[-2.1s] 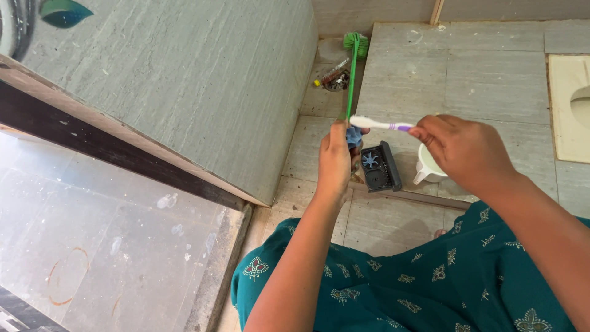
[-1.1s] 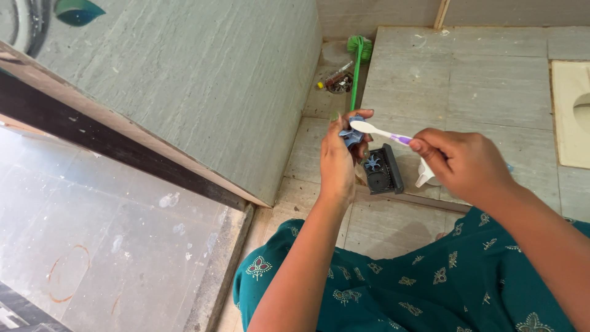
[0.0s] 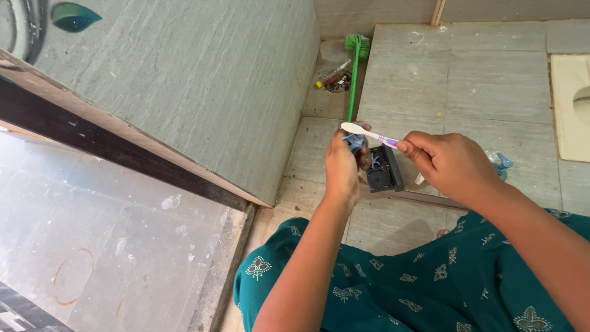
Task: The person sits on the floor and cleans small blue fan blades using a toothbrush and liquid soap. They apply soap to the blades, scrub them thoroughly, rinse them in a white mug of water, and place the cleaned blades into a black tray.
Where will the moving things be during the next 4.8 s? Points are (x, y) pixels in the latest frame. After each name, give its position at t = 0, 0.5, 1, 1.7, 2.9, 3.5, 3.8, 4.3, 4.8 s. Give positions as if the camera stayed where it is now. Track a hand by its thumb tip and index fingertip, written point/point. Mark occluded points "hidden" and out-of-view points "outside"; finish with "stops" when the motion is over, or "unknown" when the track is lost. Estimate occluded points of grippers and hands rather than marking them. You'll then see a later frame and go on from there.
white and purple toothbrush: (384, 140) (400, 124) (388, 140) (385, 145) (405, 101) (390, 137) (397, 127) (389, 136) (389, 133)
small blue fan blade: (354, 141) (348, 136) (352, 138) (351, 141) (376, 133) (349, 119) (366, 121) (362, 126) (354, 125)
left hand: (341, 128)/(365, 129) (334, 118)/(354, 138) (332, 119)/(363, 143) (327, 121)/(361, 150) (383, 142)/(381, 127) (357, 126)/(352, 116) (364, 133)/(362, 120) (364, 141)/(367, 118) (362, 131)/(363, 120)
right hand: (398, 151)/(408, 158) (415, 130)/(417, 129) (403, 148)/(406, 145) (398, 154)/(404, 156) (400, 128)/(394, 127) (398, 152)/(397, 155) (406, 141)/(404, 142) (401, 152)/(396, 149) (397, 146)/(398, 145)

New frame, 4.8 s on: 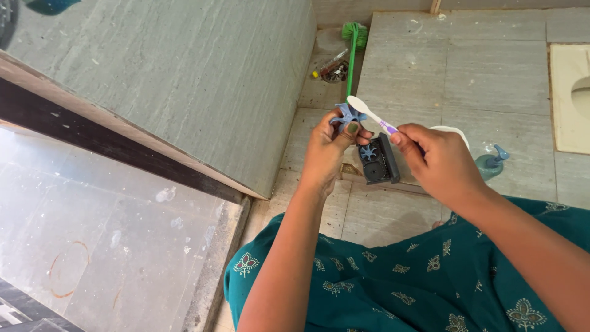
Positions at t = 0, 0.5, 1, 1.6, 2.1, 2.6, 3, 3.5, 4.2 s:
white and purple toothbrush: (383, 124) (379, 132) (387, 116) (384, 129) (384, 130) (410, 102) (392, 129) (389, 135) (412, 124)
small blue fan blade: (348, 116) (340, 116) (348, 118) (349, 117) (344, 114) (358, 121) (355, 123) (358, 125) (342, 115)
left hand: (356, 122)/(358, 112) (352, 123)/(353, 111) (353, 128)/(356, 115) (350, 126)/(352, 114) (354, 124)/(359, 118) (368, 129)/(365, 130) (368, 132)/(359, 129) (362, 138)/(365, 129) (338, 136)/(345, 112)
right hand: (391, 138)/(394, 137) (386, 145)/(384, 146) (398, 131)/(394, 132) (392, 138)/(398, 133) (393, 139)/(399, 140) (416, 114)/(421, 117) (402, 138)/(408, 132) (399, 143)/(403, 141) (422, 131)/(423, 128)

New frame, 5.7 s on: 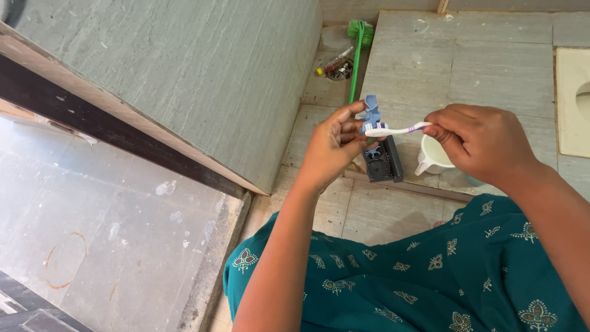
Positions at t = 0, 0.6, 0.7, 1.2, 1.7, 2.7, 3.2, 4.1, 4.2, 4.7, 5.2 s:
white and purple toothbrush: (413, 128) (412, 122) (415, 124) (414, 122) (427, 122) (428, 131) (413, 134) (394, 140) (396, 137) (406, 136) (407, 136)
small blue fan blade: (371, 114) (362, 116) (359, 113) (368, 117) (369, 121) (365, 122) (357, 122) (353, 133) (354, 144) (352, 135) (350, 136)
left hand: (365, 140)/(366, 104) (369, 131)/(363, 125) (363, 128)/(361, 125) (367, 132)/(366, 135) (371, 137)/(371, 129) (367, 135)/(355, 91) (378, 130)/(374, 109) (350, 101)/(364, 132) (360, 108)/(364, 133) (350, 105)/(355, 120) (339, 105)/(354, 125)
right hand: (424, 130)/(430, 128) (421, 132)/(422, 133) (423, 134)/(424, 135) (424, 130)/(430, 127) (437, 130)/(439, 128) (440, 138)/(447, 131) (423, 141)/(432, 142) (403, 146)/(406, 150) (403, 142)/(405, 147) (418, 142)/(418, 142) (421, 141)/(427, 141)

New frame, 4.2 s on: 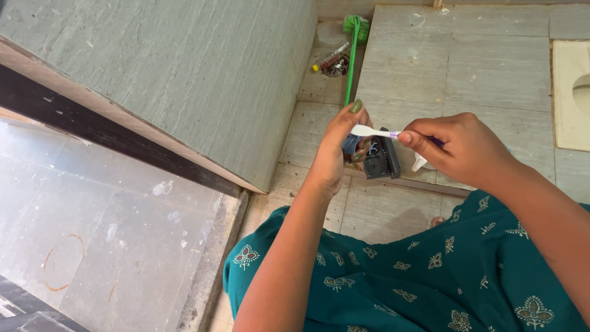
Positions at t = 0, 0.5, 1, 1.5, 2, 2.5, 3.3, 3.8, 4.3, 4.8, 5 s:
white and purple toothbrush: (394, 135) (404, 134) (405, 133) (434, 101) (412, 131) (413, 132) (378, 153) (398, 126) (393, 124) (416, 110) (408, 112)
small blue fan blade: (351, 142) (349, 133) (347, 134) (354, 135) (360, 122) (368, 132) (354, 106) (348, 115) (349, 119) (366, 133) (371, 142)
left hand: (356, 106)/(361, 131) (346, 103)/(352, 118) (336, 103)/(351, 123) (348, 108)/(361, 127) (346, 96)/(365, 111) (366, 107)/(376, 133) (342, 99)/(359, 108) (333, 93)/(355, 90) (334, 97)/(362, 88) (352, 103)/(372, 91) (354, 103)/(370, 112)
right hand: (401, 140)/(403, 145) (416, 140)/(416, 140) (419, 139)/(425, 138) (445, 111)/(454, 114) (420, 138)/(428, 133) (427, 133)/(440, 123) (389, 158)/(391, 181) (410, 131)/(406, 160) (402, 130)/(407, 146) (423, 116)/(419, 137) (398, 133)/(393, 125)

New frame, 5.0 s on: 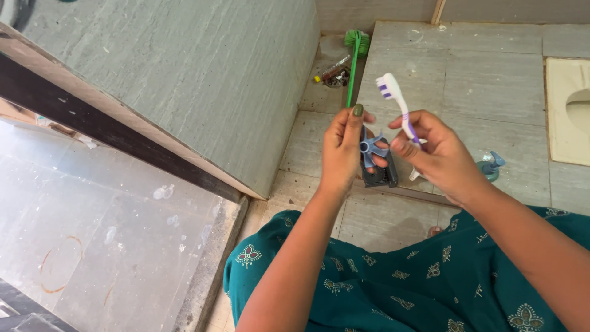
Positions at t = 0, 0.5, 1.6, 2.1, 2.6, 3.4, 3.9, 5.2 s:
white and purple toothbrush: (407, 120) (398, 109) (359, 146) (382, 137) (382, 145) (401, 136) (367, 138) (393, 127)
small blue fan blade: (371, 148) (385, 124) (317, 134) (324, 139) (338, 143) (337, 146) (336, 139) (345, 144)
left hand: (354, 111)/(370, 119) (373, 120)/(383, 106) (303, 109)/(319, 120) (312, 112)/(324, 125) (331, 117)/(343, 130) (329, 113)/(340, 133) (312, 113)/(347, 114) (328, 115)/(358, 113)
right hand: (396, 140)/(392, 132) (380, 136)/(382, 119) (366, 153)/(374, 155) (396, 143)/(402, 146) (394, 148)/(403, 151) (414, 138)/(417, 135) (377, 142)/(389, 150) (388, 151)/(385, 135)

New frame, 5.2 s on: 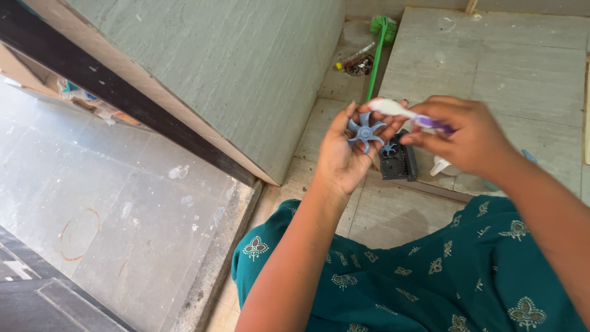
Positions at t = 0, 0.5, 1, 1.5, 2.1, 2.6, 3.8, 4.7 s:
white and purple toothbrush: (417, 118) (399, 125) (419, 119) (397, 137) (380, 132) (373, 145) (398, 125) (382, 140)
small blue fan blade: (365, 133) (381, 115) (351, 124) (348, 118) (365, 118) (351, 117) (364, 115) (355, 119)
left hand: (349, 102)/(380, 102) (349, 113)/(379, 100) (321, 103)/(353, 104) (315, 96)/(346, 95) (343, 105)/(363, 88) (327, 97)/(353, 86) (343, 92)/(368, 90) (332, 101)/(351, 99)
right hand: (409, 143)/(407, 126) (396, 135)/(413, 133) (407, 135)/(415, 129) (405, 150)/(402, 155) (389, 147)/(387, 169) (381, 159)/(379, 178) (409, 139)/(403, 160) (393, 149)/(410, 161)

